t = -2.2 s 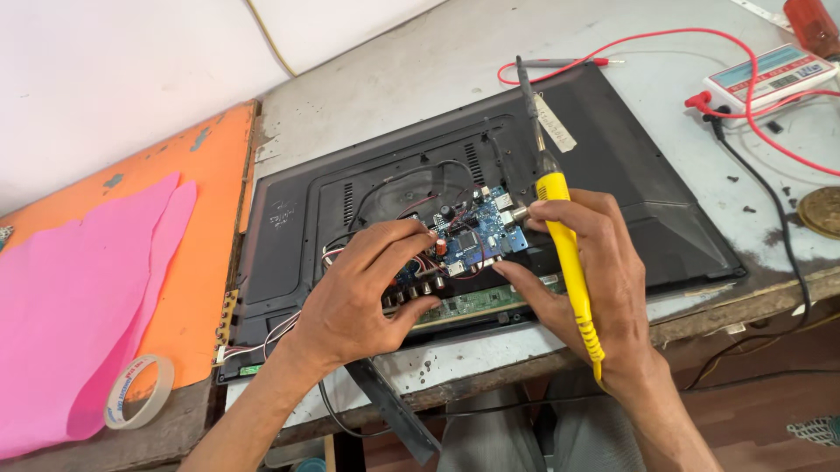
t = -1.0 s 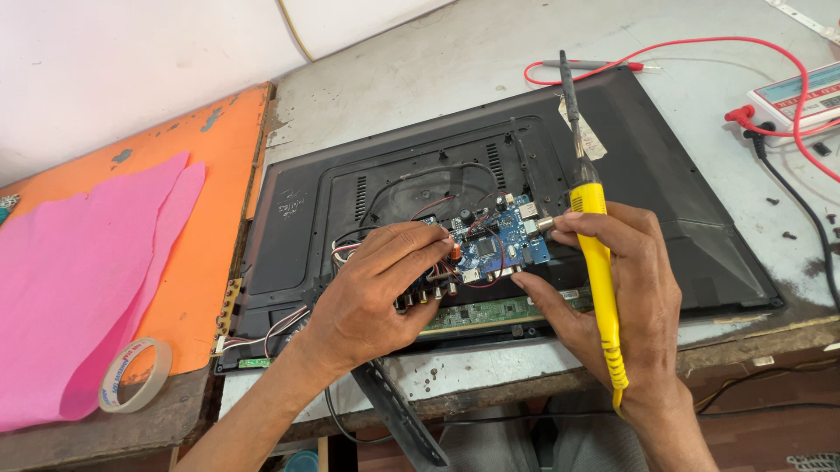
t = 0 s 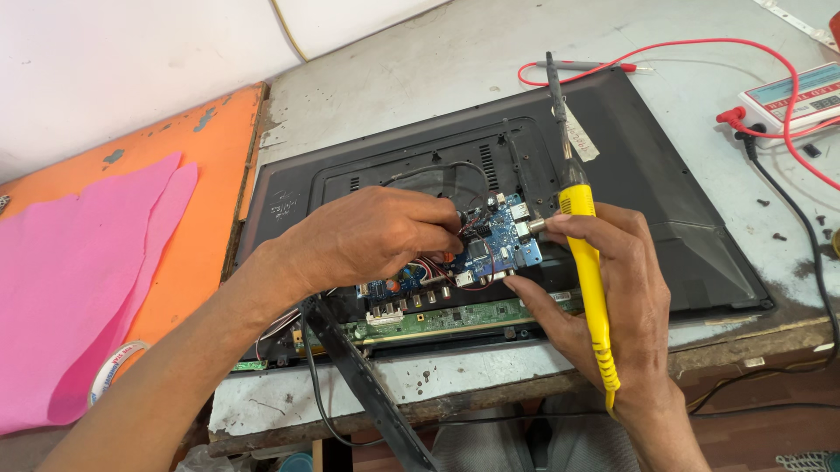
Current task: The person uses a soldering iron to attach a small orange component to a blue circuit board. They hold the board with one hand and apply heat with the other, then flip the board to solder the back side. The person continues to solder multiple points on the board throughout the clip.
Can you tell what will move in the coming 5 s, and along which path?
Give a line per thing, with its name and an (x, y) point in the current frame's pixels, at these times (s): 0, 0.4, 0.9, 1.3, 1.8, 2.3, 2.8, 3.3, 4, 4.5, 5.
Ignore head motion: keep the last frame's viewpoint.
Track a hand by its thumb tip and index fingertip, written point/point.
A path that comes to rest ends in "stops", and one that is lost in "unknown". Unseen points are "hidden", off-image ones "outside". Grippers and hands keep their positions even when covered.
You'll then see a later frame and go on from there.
left hand: (430, 250)/(454, 252) (411, 264)/(451, 251) (412, 261)/(452, 254) (422, 251)/(451, 254) (425, 250)/(453, 254) (428, 249)/(449, 256) (418, 246)/(452, 254) (422, 247)/(450, 254) (421, 245)/(453, 251) (423, 252)/(453, 251) (423, 239)/(454, 243)

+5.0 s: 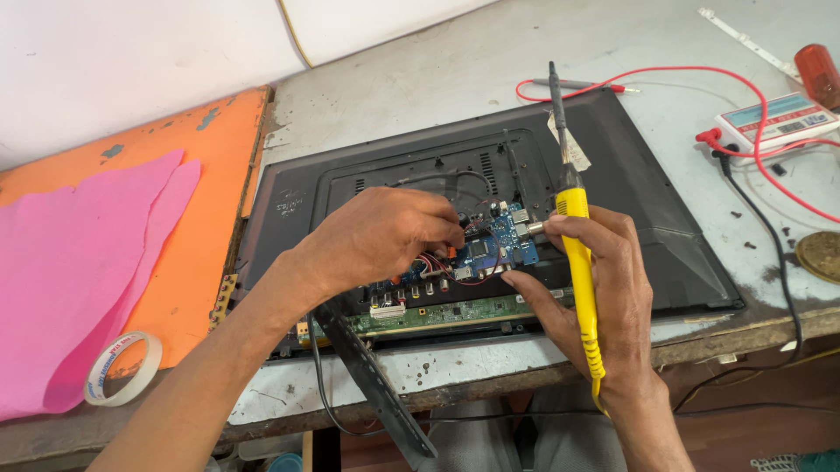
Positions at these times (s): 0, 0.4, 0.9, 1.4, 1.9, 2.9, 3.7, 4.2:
yellow soldering iron: (574, 211) (586, 126) (572, 105) (610, 345) (550, 318) (550, 320) (541, 325) (542, 326)
blue circuit board: (459, 252) (430, 230) (426, 215) (446, 199) stops
left hand: (428, 238)/(457, 242) (435, 219)/(455, 213) (410, 164)/(448, 169) (432, 192)/(444, 189) (427, 179)/(438, 198) (424, 180)/(444, 188) (428, 178)/(433, 207) (428, 179)/(434, 202)
right hand: (507, 270)/(563, 213) (493, 205)/(565, 138) (490, 171)/(550, 105) (638, 374)/(638, 322) (564, 338)/(557, 297) (564, 332)/(554, 290) (550, 337)/(550, 299) (549, 336)/(551, 300)

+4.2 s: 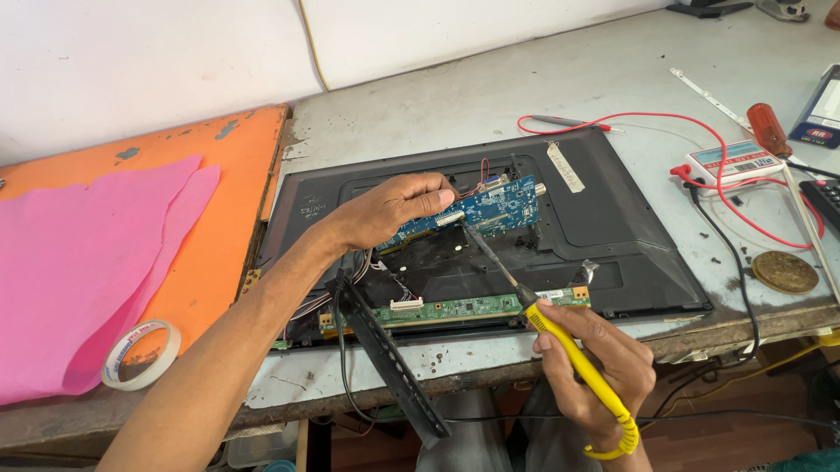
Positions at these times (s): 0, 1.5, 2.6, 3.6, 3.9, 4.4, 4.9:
left hand: (448, 196)/(448, 218) (450, 197)/(446, 216) (449, 198)/(445, 217) (454, 204)/(448, 217) (454, 208)/(449, 218) (446, 230)/(453, 213) (447, 230)/(451, 214)

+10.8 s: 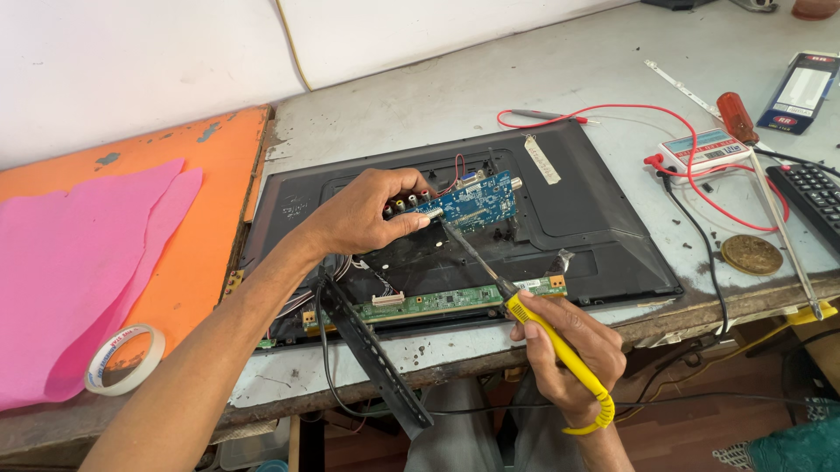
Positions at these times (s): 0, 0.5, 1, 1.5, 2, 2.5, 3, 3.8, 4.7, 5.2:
yellow soldering iron: (522, 308) (525, 310) (547, 317) (571, 193) (527, 197) (539, 214) (540, 228) (543, 225) (679, 345) (543, 299)
blue circuit board: (442, 208) (443, 209) (442, 210) (443, 225) (437, 226) (452, 235) (455, 239) (456, 234) (463, 188) (458, 185)
left hand: (426, 224)/(431, 207) (428, 225)/(430, 208) (427, 226)/(431, 207) (428, 246)/(443, 215) (426, 249)/(442, 212) (447, 264)/(455, 223) (444, 238)/(450, 233) (445, 293)/(439, 236) (444, 199)/(445, 184) (438, 199)/(442, 187)
right hand: (532, 316)/(527, 290) (533, 317)/(529, 290) (558, 322)/(553, 293) (504, 233)/(545, 199) (504, 210)/(506, 205) (523, 235)/(523, 223) (516, 242)/(518, 238) (522, 241)/(522, 235) (702, 355)/(696, 308) (558, 315)/(551, 279)

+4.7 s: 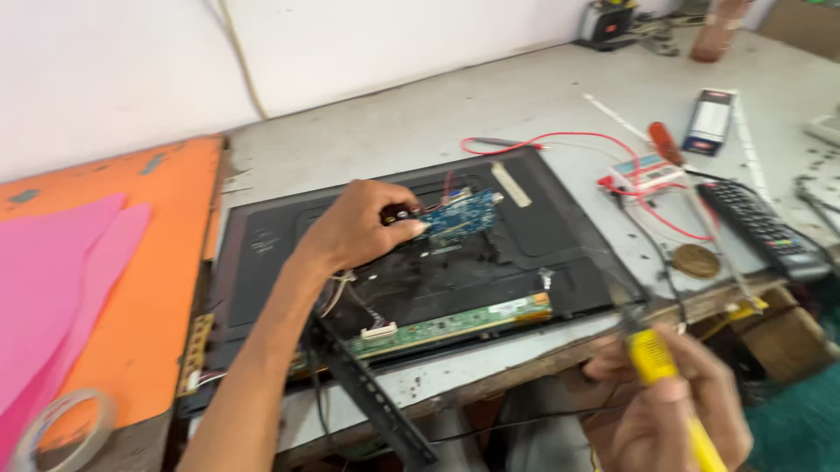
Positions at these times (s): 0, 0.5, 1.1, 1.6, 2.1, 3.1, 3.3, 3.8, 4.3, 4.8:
yellow soldering iron: (650, 355) (522, 323) (512, 315) stops
left hand: (417, 231)/(415, 216) (411, 233)/(412, 220) (418, 252)/(415, 220) stops
right hand: (670, 363)/(658, 320) (538, 338)/(526, 303) (526, 332)/(517, 296) stops

